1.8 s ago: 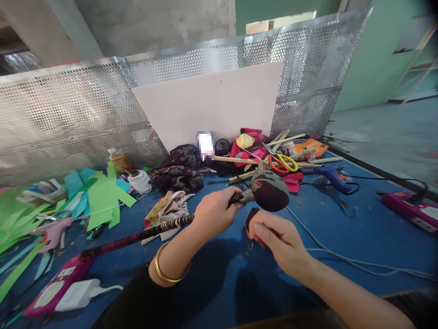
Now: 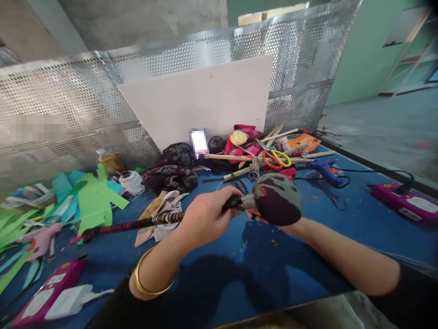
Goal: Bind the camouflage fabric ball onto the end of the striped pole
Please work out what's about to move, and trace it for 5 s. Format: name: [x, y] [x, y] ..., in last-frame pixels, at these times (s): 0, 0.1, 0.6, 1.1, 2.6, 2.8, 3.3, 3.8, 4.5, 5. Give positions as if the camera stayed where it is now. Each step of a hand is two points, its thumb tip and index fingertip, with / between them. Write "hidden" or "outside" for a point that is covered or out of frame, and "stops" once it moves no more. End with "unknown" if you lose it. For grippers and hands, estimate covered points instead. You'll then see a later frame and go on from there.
striped pole with camouflage fabric ball: [175, 218] [173, 222] [168, 236] [168, 237] [176, 223] [168, 229] [177, 231] [182, 231] [181, 227] [188, 209]
grey string: [356, 249] [340, 239] [313, 244] [311, 253] [302, 247] [287, 220] [279, 217] [288, 233] [312, 274] [305, 261]
left hand: [235, 211]/[240, 200] [233, 207]/[237, 198] [236, 207]/[237, 206] [243, 212]/[243, 206] [236, 211]/[239, 199] [231, 202]/[230, 195] [235, 210]/[237, 204] [237, 211]/[238, 206] [233, 213]/[234, 209] [241, 224]/[247, 219]
right hand: [246, 203]/[252, 216] [249, 211]/[254, 224] [255, 231]/[249, 243] [249, 249]/[246, 259] [240, 199]/[244, 211] [243, 220]/[247, 232] [249, 223]/[251, 240] [244, 232]/[245, 246] [253, 211]/[259, 223] [240, 188]/[248, 197]

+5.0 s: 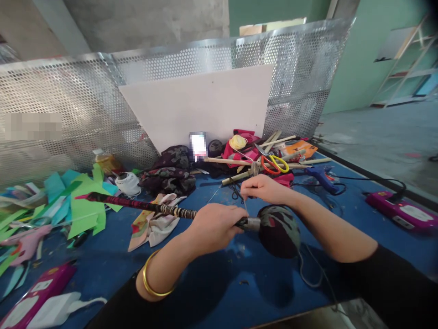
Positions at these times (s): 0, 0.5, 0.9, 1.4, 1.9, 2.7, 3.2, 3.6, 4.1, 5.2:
striped pole with camouflage fabric ball: [186, 214] [176, 218] [172, 229] [177, 232] [177, 230] [184, 236] [179, 240] [178, 240] [177, 243] [167, 243]
grey string: [304, 270] [304, 270] [239, 222] [287, 240] [275, 213] [291, 237] [293, 240] [293, 240] [293, 240] [269, 274]
left hand: [239, 230]/[246, 225] [232, 213]/[237, 203] [230, 211]/[234, 202] [236, 212]/[235, 203] [229, 207]/[229, 195] [242, 216]/[237, 203] [246, 197]/[238, 206] [237, 226]/[235, 227] [247, 210]/[238, 225] [233, 217]/[236, 215]
right hand: [239, 194]/[247, 202] [236, 202]/[239, 214] [252, 237]/[246, 242] [238, 252]/[245, 269] [258, 209]/[255, 221] [243, 205]/[246, 209] [244, 208]/[246, 209] [240, 211]/[245, 215] [241, 212]/[245, 217] [242, 226]/[250, 240]

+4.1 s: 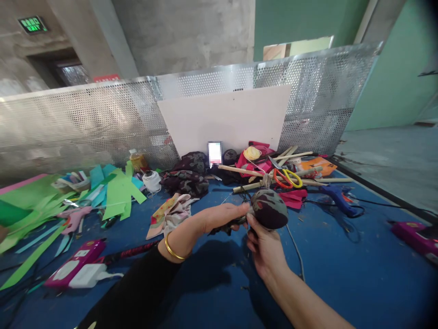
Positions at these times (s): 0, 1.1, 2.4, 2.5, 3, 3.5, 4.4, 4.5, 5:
striped pole with camouflage fabric ball: [190, 234] [182, 233] [192, 235] [191, 235] [189, 233] [188, 235] [193, 222] [193, 221] [187, 217]
grey string: [297, 250] [271, 278] [298, 301] [289, 289] [268, 273] [259, 270] [266, 266] [265, 263] [285, 244]
left hand: [254, 215]/[245, 228] [241, 220]/[244, 220] [246, 229]/[245, 227] [244, 228]/[242, 228] [242, 230]/[242, 229] [246, 234]/[243, 238] [243, 230]/[251, 223] [241, 230]/[252, 224] [236, 222]/[242, 218]
right hand: [249, 216]/[253, 222] [249, 230]/[255, 245] [260, 230]/[256, 233] [257, 224]/[258, 231] [254, 210]/[246, 222] [243, 214]/[234, 231] [254, 189]/[247, 200] [254, 189]/[248, 201] [281, 192]/[280, 206]

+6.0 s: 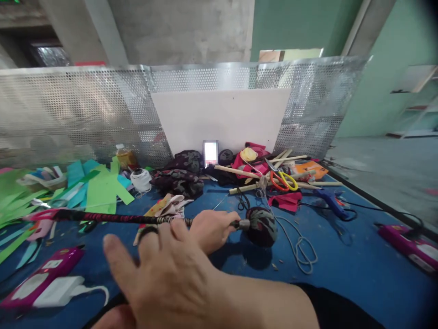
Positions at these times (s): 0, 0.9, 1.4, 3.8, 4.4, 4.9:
striped pole with camouflage fabric ball: [175, 218] [172, 220] [168, 222] [189, 219] [182, 227] [187, 231]
grey string: [300, 245] [313, 250] [293, 251] hidden [300, 262] [292, 250]
right hand: [117, 289]/[138, 216] [255, 237]/[253, 213] [250, 251]/[242, 252] unknown

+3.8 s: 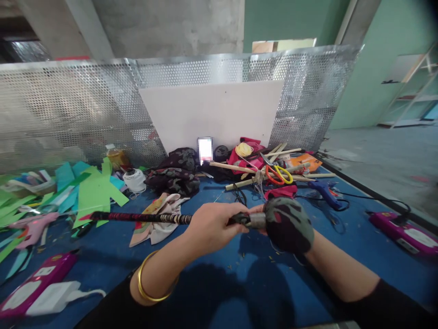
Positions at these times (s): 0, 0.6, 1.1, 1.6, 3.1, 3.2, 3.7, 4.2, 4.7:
striped pole with camouflage fabric ball: [182, 219] [176, 228] [182, 231] [178, 234] [189, 216] [189, 216] [179, 205] [168, 218] [165, 228]
grey string: hidden [291, 257] [284, 244] [248, 229] [302, 252] [302, 253] [293, 245] [282, 246] [269, 233]
left hand: [243, 230]/[248, 220] [237, 218]/[240, 211] [240, 220]/[238, 214] [239, 223]/[239, 224] [239, 228]/[250, 218] [239, 227]/[247, 221] [234, 219]/[236, 218] [231, 216]/[233, 203] [232, 214]/[231, 202]

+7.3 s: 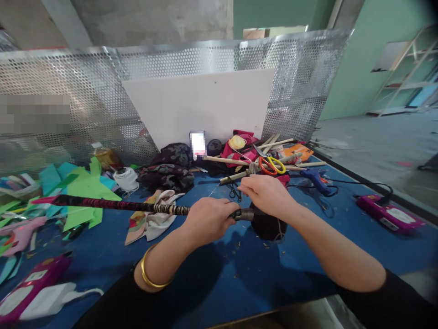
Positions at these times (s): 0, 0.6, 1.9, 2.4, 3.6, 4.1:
striped pole with camouflage fabric ball: [177, 209] [179, 209] [160, 213] [153, 223] [172, 220] [175, 214]
grey string: [279, 230] [277, 233] hidden [232, 200] [256, 210] [255, 218]
left hand: [232, 220]/[235, 214] [231, 216]/[239, 211] [231, 207]/[230, 195] [227, 201]/[225, 190] [232, 203]/[232, 194] [234, 214]/[236, 205]

